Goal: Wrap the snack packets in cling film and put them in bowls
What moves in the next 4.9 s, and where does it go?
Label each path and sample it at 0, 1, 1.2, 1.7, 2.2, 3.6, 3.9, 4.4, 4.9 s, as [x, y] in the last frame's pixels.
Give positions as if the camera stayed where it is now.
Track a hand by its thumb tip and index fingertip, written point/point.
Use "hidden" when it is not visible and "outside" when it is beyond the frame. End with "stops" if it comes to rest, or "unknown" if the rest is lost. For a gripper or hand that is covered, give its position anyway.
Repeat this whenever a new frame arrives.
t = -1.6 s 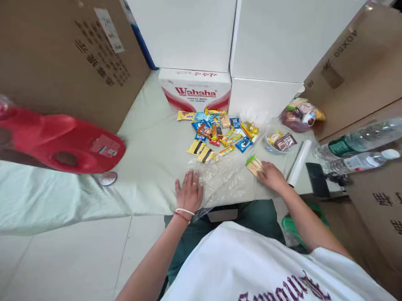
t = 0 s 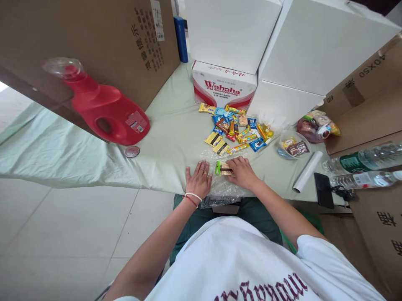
clear cling film sheet: [224, 184] [226, 172] [222, 168] [221, 167] [223, 171] [235, 172] [235, 173] [228, 169] [225, 167]
left hand: [210, 175]/[210, 163] [202, 181]/[204, 182] [193, 166]/[193, 164] [224, 185]/[231, 174] [221, 184]/[226, 181] [231, 176]/[233, 174] [228, 186]/[235, 173] [229, 187]/[235, 173] [211, 172]/[215, 170]
right hand: [228, 177]/[225, 164] [251, 183]/[245, 182] [249, 167]/[246, 166] [229, 157]/[227, 148] [230, 179]/[224, 178] [230, 189]/[225, 187] [248, 172]/[249, 168] [237, 167]/[239, 168] [221, 176]/[222, 165]

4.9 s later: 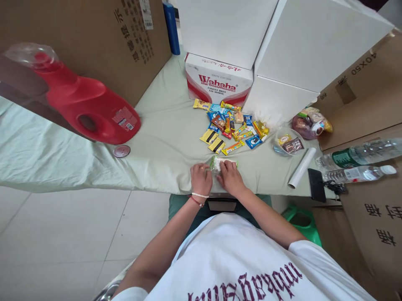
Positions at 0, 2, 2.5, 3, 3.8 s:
green-edged cracker packet: [222, 164] [293, 130] stops
clear cling film sheet: [222, 165] [293, 131] stops
dark red bowl of snacks: [310, 124] [310, 123] [309, 113] [310, 108] [310, 108]
left hand: [208, 171]/[212, 169] [200, 168]/[200, 168] unknown
right hand: [219, 175]/[219, 163] [320, 133]/[316, 133] [318, 120]/[313, 121] [317, 115]/[317, 117] [268, 126]/[268, 127]

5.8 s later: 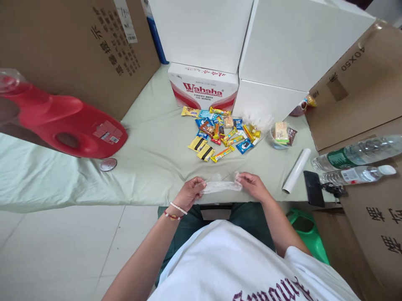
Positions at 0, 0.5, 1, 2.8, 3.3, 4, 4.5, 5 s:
clear cling film sheet: [221, 184] [225, 179] [230, 181] [214, 179] [221, 185] [217, 185] [212, 192] [216, 185]
left hand: [208, 183]/[202, 185] [199, 181]/[196, 174] [211, 174]/[208, 178] [210, 166]/[211, 173] [208, 167]/[207, 175] [208, 172]/[207, 180] [200, 172]/[199, 179] [199, 168]/[200, 176]
right hand: [237, 179]/[235, 179] [255, 180]/[253, 180] [257, 182]/[254, 191] [211, 181]/[213, 172] [229, 170]/[227, 166] [236, 160]/[228, 158] [221, 167]/[222, 164] [229, 169]/[231, 168]

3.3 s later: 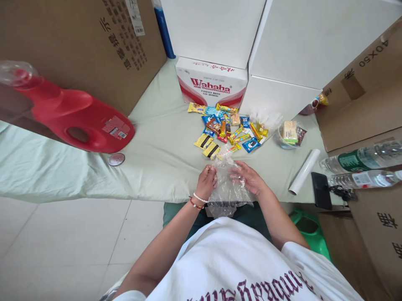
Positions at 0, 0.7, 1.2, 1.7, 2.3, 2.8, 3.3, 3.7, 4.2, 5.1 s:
clear cling film sheet: [227, 184] [224, 184] [218, 190] [222, 184] [221, 182] [225, 181] [229, 182] [228, 184] [227, 182] [227, 180]
pair of yellow black-striped snack packets: [207, 145] [207, 145] [207, 145] [207, 145] [207, 145] [207, 145] [207, 145] [207, 145] [207, 145] [199, 142]
left hand: [215, 165]/[214, 173] [215, 171]/[213, 178] [207, 170]/[205, 177] [205, 166]/[206, 173] [203, 168]/[203, 174] [207, 172]/[200, 166] [214, 182]/[215, 168] [212, 183]/[213, 170] stops
right hand: [236, 169]/[234, 164] [244, 160]/[235, 156] [228, 166]/[228, 162] [235, 167]/[237, 167] [240, 175]/[240, 176] [238, 169]/[243, 168] [248, 165]/[247, 167] [247, 184]/[247, 182] [233, 157]/[229, 155] [201, 141]/[196, 142]

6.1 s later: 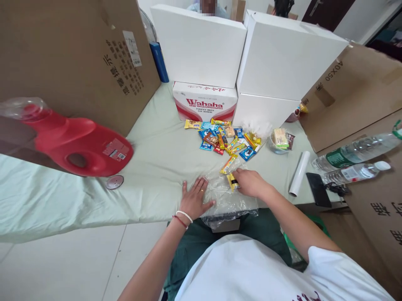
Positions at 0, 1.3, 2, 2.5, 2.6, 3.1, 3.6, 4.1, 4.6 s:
clear cling film sheet: [230, 198] [225, 183] [218, 185] [221, 186] [222, 186] [226, 186] [229, 182] [229, 184] [222, 178]
pair of yellow black-striped snack packets: [232, 181] [226, 185] [227, 184] [224, 184] [225, 184] [222, 185] [225, 180] [224, 179] [222, 177]
left hand: [213, 199]/[210, 181] [199, 183]/[195, 181] [223, 195]/[229, 184] [219, 199]/[228, 194] [215, 196]/[221, 192] [206, 180]/[204, 184] [230, 193]/[224, 179] [228, 194]/[230, 179] [228, 199]/[231, 181]
right hand: [241, 186]/[235, 180] [250, 172]/[246, 170] [220, 167]/[218, 168] [227, 192]/[220, 193] [225, 193]/[219, 196] [224, 195]/[228, 203] [226, 201]/[216, 199] [238, 192]/[240, 185] [226, 177]/[230, 179]

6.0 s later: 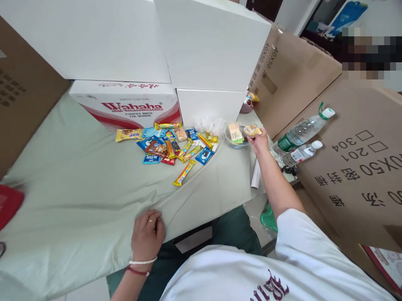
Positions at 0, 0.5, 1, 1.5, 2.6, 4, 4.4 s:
clear cling film sheet: [252, 130] [245, 133] stops
pair of yellow black-striped snack packets: [252, 130] [245, 133] stops
clear cling film sheet: hidden hidden hidden hidden [177, 193] [213, 197] [212, 197]
white bowl of snack packets: hidden hidden outside outside outside [45, 113] [64, 125]
left hand: [159, 220]/[162, 216] [161, 220]/[165, 216] [158, 224]/[164, 219] [159, 226]/[166, 221] [176, 193]/[176, 195] [85, 142]/[76, 127] [91, 152]/[90, 146]
right hand: [255, 134]/[256, 129] [248, 136]/[249, 135] [241, 130]/[243, 126] [194, 130]/[192, 129] [181, 192]/[190, 193] [225, 189]/[224, 189] [225, 188]/[224, 186]

